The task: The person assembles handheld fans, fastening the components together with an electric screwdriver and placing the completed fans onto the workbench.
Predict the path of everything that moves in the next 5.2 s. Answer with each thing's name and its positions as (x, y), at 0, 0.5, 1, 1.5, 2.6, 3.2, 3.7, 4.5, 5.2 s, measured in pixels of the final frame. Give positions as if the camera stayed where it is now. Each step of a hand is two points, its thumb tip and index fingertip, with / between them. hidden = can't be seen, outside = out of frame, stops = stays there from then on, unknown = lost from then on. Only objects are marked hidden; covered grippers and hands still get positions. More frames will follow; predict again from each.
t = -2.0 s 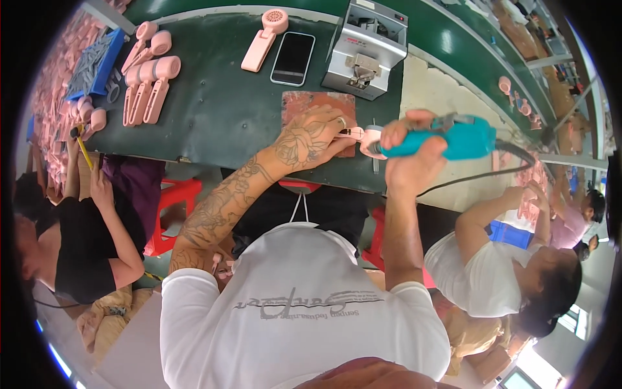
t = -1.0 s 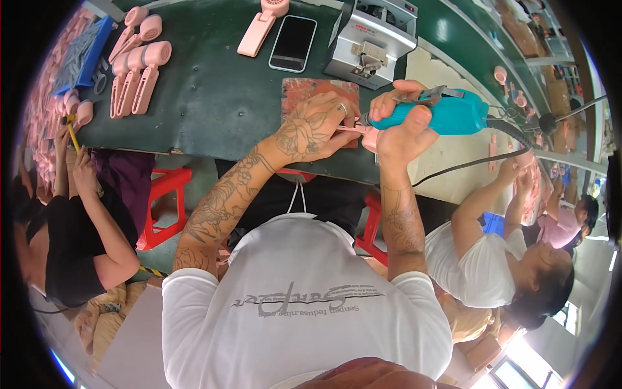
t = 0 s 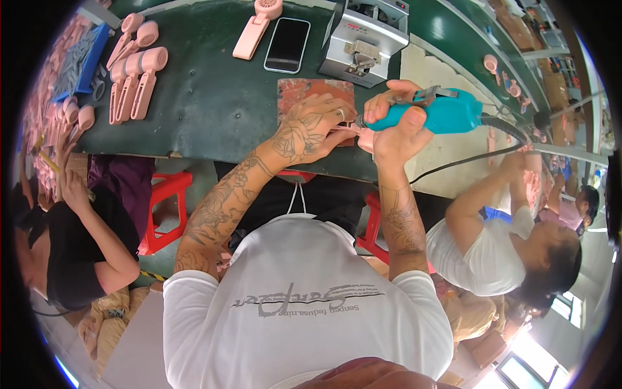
teal electric screwdriver: (430, 112) (423, 34) (423, 63) (409, 67) (417, 54) (416, 92) (419, 94) (429, 102) (425, 99)
pink handheld fan: (352, 131) (347, 112) (347, 109) (344, 110) (343, 110) (343, 110) (340, 112) (346, 113) (348, 114)
left hand: (352, 135)/(348, 121) (349, 125)/(348, 103) (350, 122)/(344, 98) (346, 123)/(343, 98) (343, 116)/(347, 100) (342, 118)/(346, 100) (341, 123)/(344, 112) stops
right hand: (418, 117)/(389, 84) (404, 22)/(388, 25) (402, 49)/(386, 48) (387, 59)/(377, 63) (403, 41)/(385, 45) (402, 86)/(383, 78) (421, 94)/(383, 73) (435, 106)/(394, 76) (427, 103)/(390, 78)

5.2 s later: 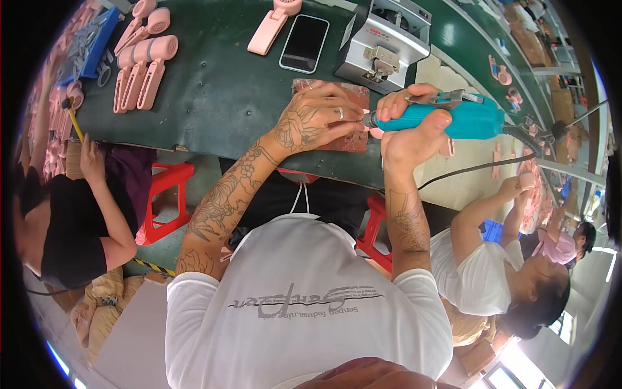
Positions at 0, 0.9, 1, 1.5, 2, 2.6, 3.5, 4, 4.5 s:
teal electric screwdriver: (444, 116) (437, 111) (436, 111) (426, 107) (443, 188) (443, 200) (447, 161) (462, 84) (436, 48)
pink handheld fan: (363, 121) (361, 121) (360, 122) (358, 119) (245, 78) (167, 71) stops
pink handheld fan: (447, 145) (447, 145) (447, 145) (447, 145) (447, 145) (447, 145) (374, 126) (366, 120) (361, 119)
left hand: (354, 130)/(358, 117) (355, 126)/(356, 114) (354, 125)/(358, 112) (354, 125)/(362, 107) (229, 91)/(229, 75) (430, 140)/(433, 121) (352, 134)/(359, 114) (358, 118)/(357, 108) (362, 129)/(362, 105)
right hand: (447, 120)/(410, 89) (428, 107)/(404, 92) (424, 105)/(401, 95) (400, 102)/(384, 102) (436, 203)/(406, 163) (428, 208)/(413, 178) (441, 165)/(416, 134) (456, 71)/(429, 57) (421, 36)/(405, 40)

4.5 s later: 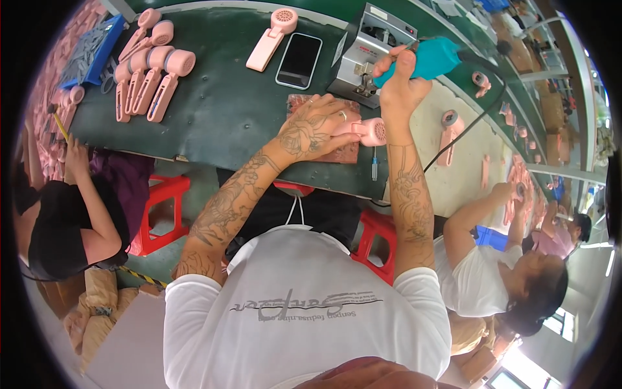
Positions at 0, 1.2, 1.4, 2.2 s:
teal electric screwdriver: (421, 61) (424, 91) (422, 95) (431, 70)
right hand: (406, 51)/(392, 55) (405, 81)/(391, 78) (403, 84)/(388, 84) (414, 55)/(398, 56)

